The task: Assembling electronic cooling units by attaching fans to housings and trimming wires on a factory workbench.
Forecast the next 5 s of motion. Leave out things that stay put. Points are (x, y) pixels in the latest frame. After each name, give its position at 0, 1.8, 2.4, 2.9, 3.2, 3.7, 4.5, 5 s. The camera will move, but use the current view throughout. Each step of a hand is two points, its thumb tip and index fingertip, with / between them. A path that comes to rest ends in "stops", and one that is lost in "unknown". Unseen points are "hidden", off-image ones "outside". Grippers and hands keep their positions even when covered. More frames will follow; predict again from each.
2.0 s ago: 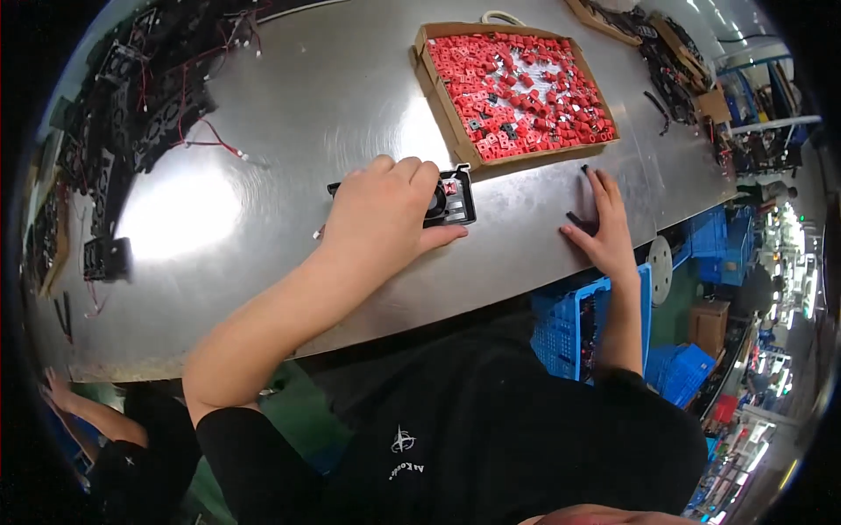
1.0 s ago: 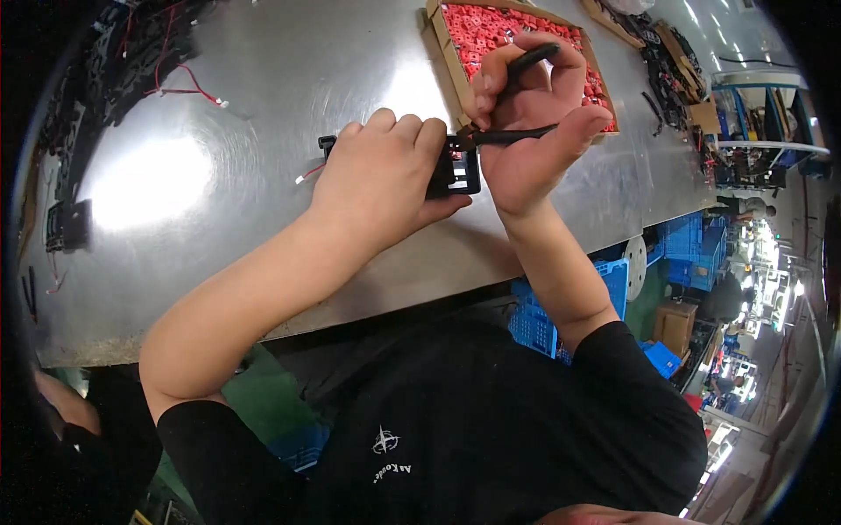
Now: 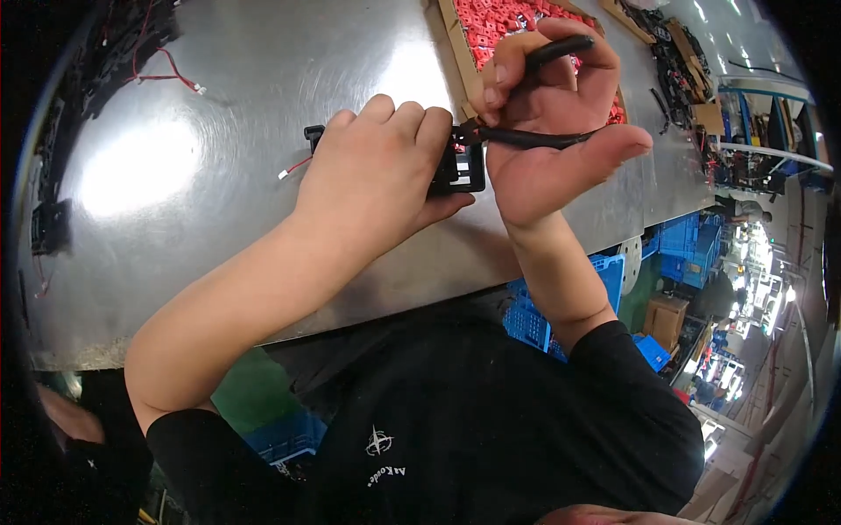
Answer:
black-handled cutting pliers: (519, 112) (529, 113) (558, 109) (565, 99) (560, 100) (547, 102) (542, 99) (535, 107)
black dual-fan housing: (401, 157) (400, 159) (404, 151) (409, 146) (406, 144) (392, 149) (397, 142) (397, 141)
left hand: (450, 193)/(426, 140) (448, 193)/(428, 136) (433, 196)/(425, 119) (416, 194)/(433, 118) (406, 195)/(426, 127) (403, 195)/(428, 123) (438, 180)/(429, 118) (438, 179)/(429, 120)
right hand: (678, 178)/(551, 32) (679, 173)/(573, 33) (683, 127)/(540, 87) (674, 91)/(525, 120) (666, 86)/(522, 124) (657, 90)/(508, 147) (692, 159)/(522, 39) (689, 179)/(534, 50)

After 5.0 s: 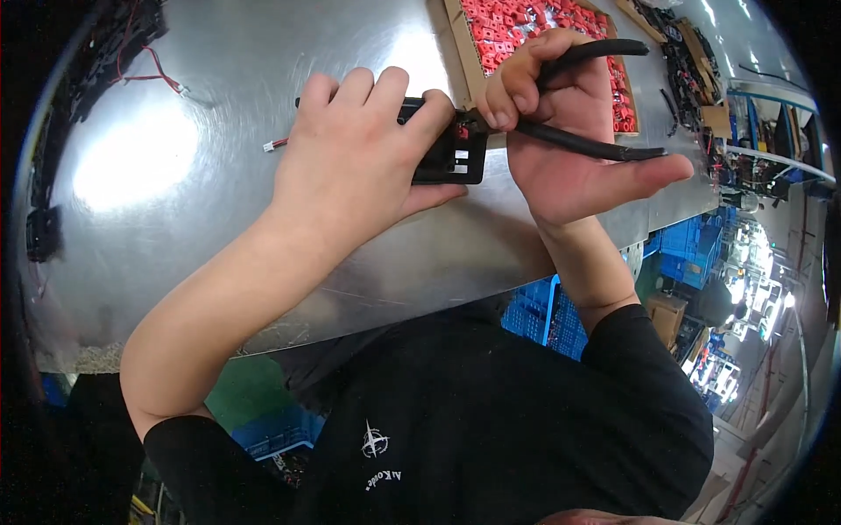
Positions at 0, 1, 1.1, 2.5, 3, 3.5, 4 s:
black-handled cutting pliers: (545, 112) (550, 115) (557, 118) (537, 79) (463, 110) (576, 137) (560, 151)
black dual-fan housing: (394, 140) (390, 137) (390, 137) (395, 120) (409, 133) (403, 161) (407, 168)
left hand: (437, 181)/(428, 119) (439, 175)/(420, 114) (438, 175)/(419, 114) (424, 172)/(386, 106) (414, 180)/(410, 109) (439, 195)/(415, 114) (437, 194)/(418, 120)
right hand: (705, 199)/(547, 48) (694, 224)/(553, 58) (691, 227)/(558, 61) (687, 45)/(481, 89) outside/(457, 165) (716, 234)/(559, 90) (709, 273)/(530, 97)

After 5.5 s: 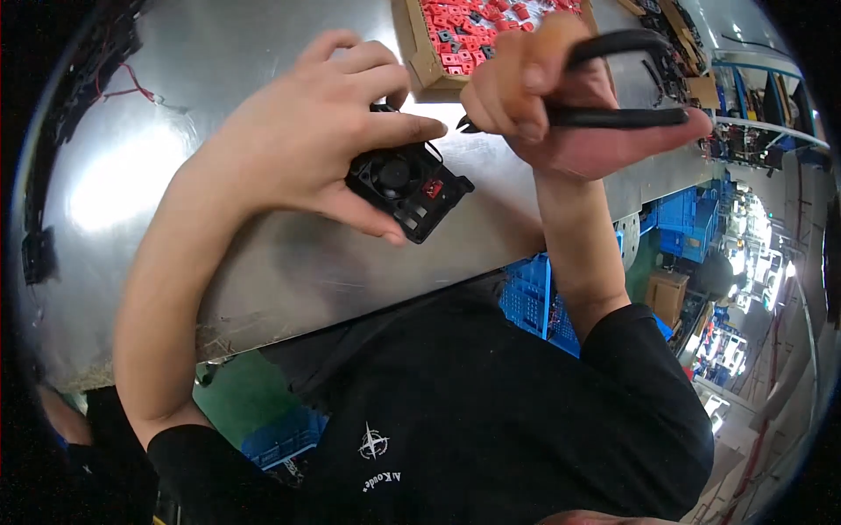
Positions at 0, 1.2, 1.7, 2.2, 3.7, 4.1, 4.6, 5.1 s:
black-handled cutting pliers: (565, 94) (539, 130) (550, 139) (487, 122) (529, 135) (519, 243) (562, 260) (560, 291)
black dual-fan housing: (388, 164) (446, 178) (459, 156) (458, 164) (446, 175) (408, 216) (445, 204) (433, 208)
left hand: (382, 201)/(430, 120) (426, 222)/(415, 133) (429, 192)/(429, 125) (429, 198)/(432, 153) (414, 215)/(430, 124) (400, 212)/(442, 139) (422, 271)/(459, 153) (410, 265)/(457, 157)
right hand: (710, 145)/(520, 77) (643, 122)/(535, 41) (724, 176)/(544, 49) (684, 117)/(446, 72) (664, 111)/(505, 126) (552, 204)/(507, 251) (656, 297)/(535, 271) (667, 347)/(546, 288)

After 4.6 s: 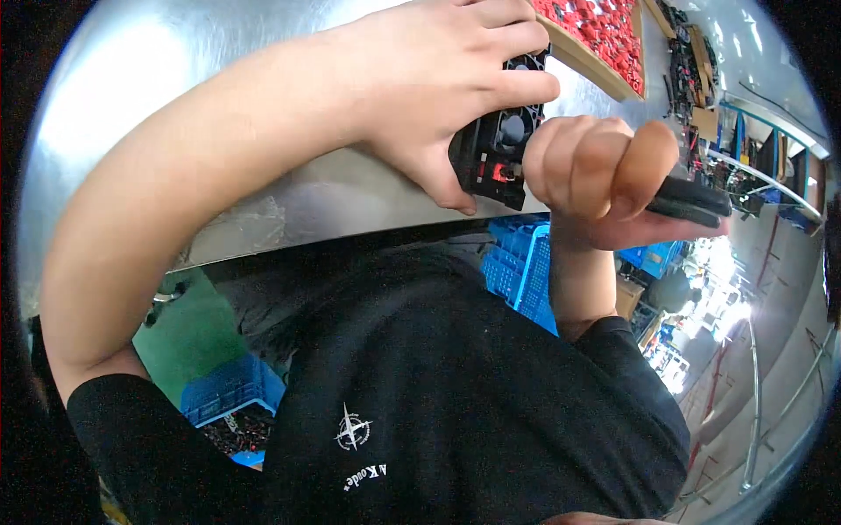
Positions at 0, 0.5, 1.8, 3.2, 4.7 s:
black-handled cutting pliers: (657, 197) (633, 235) (620, 160) (623, 214) (628, 199)
black dual-fan housing: (510, 125) (504, 121) (486, 125) (481, 143) (524, 119)
left hand: (463, 193)/(535, 81) (454, 182)/(545, 79) (442, 186)/(543, 109) (446, 226)/(505, 93) (476, 149)/(492, 69)
right hand: (732, 248)/(628, 203) (712, 310)/(633, 224) (739, 214)/(606, 151) (704, 269)/(636, 210) (681, 300)/(622, 136)

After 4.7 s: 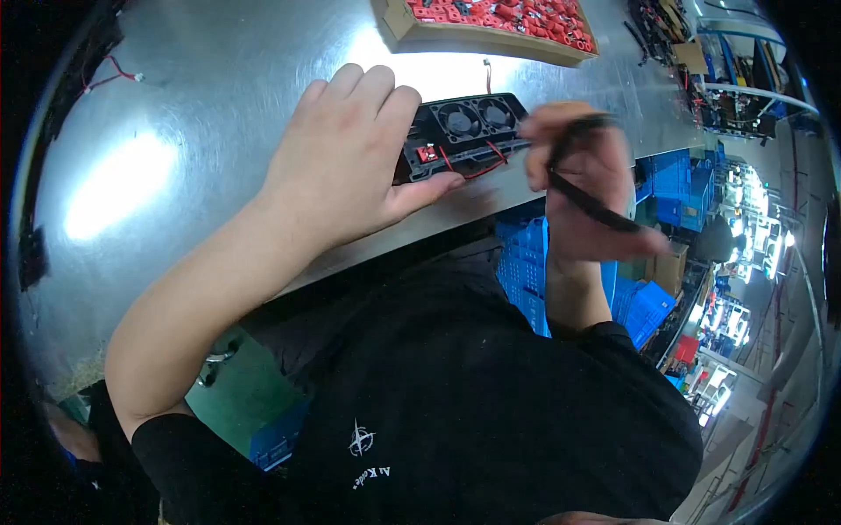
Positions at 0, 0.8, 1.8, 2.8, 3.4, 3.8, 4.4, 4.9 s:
black-handled cutting pliers: (568, 177) (525, 135) (520, 102) (530, 134) (567, 116) (540, 98) (498, 106) (470, 112)
black dual-fan housing: (457, 131) (456, 136) (465, 142) (471, 130) (481, 129) (490, 125) (472, 143) (467, 151)
left hand: (425, 174)/(409, 97) (428, 169)/(411, 111) (432, 169)/(417, 120) (429, 168)/(428, 100) (434, 168)/(431, 102) (453, 150)/(439, 102) (427, 179)/(421, 130) (413, 186)/(401, 142)
right hand: (657, 271)/(551, 111) (689, 242)/(529, 65) (682, 116)/(465, 82) (694, 229)/(558, 56) (731, 189)/(572, 30) (708, 144)/(512, 71) (708, 143)/(448, 80) (726, 165)/(396, 104)

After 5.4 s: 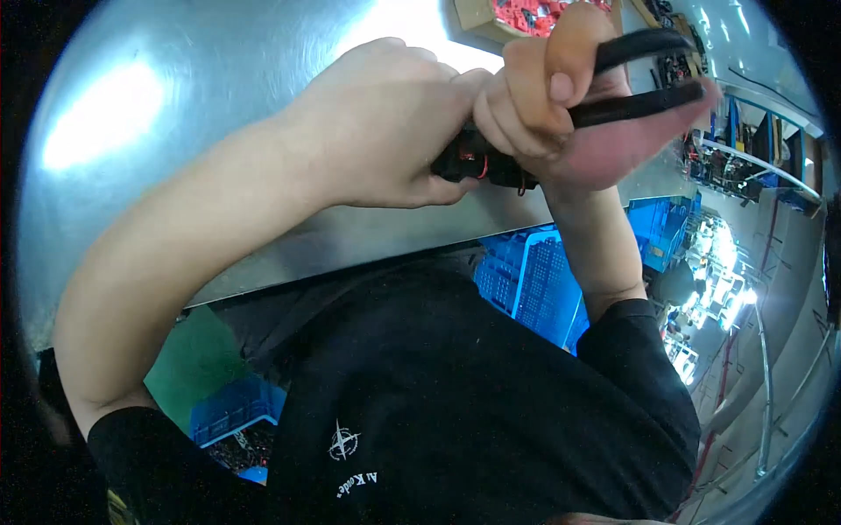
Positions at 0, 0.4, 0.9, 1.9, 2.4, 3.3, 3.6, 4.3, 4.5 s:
black-handled cutting pliers: (591, 94) (616, 47) (569, 31) (626, 47) (459, 188) (610, 131) (622, 147) stops
black dual-fan housing: (503, 151) (489, 153) (422, 149) hidden hidden hidden hidden hidden hidden
left hand: (452, 163)/(459, 105) (442, 181)/(464, 108) (390, 204)/(382, 82) (517, 226)/(542, 196) unknown
right hand: (723, 109)/(586, 102) (666, 69)/(620, 8) (604, 30)/outside (641, 41)/outside (428, 233)/(371, 148) (567, 157)/(582, 111) (541, 164)/(550, 127) (106, 185)/(76, 169) (84, 301)/(44, 278)

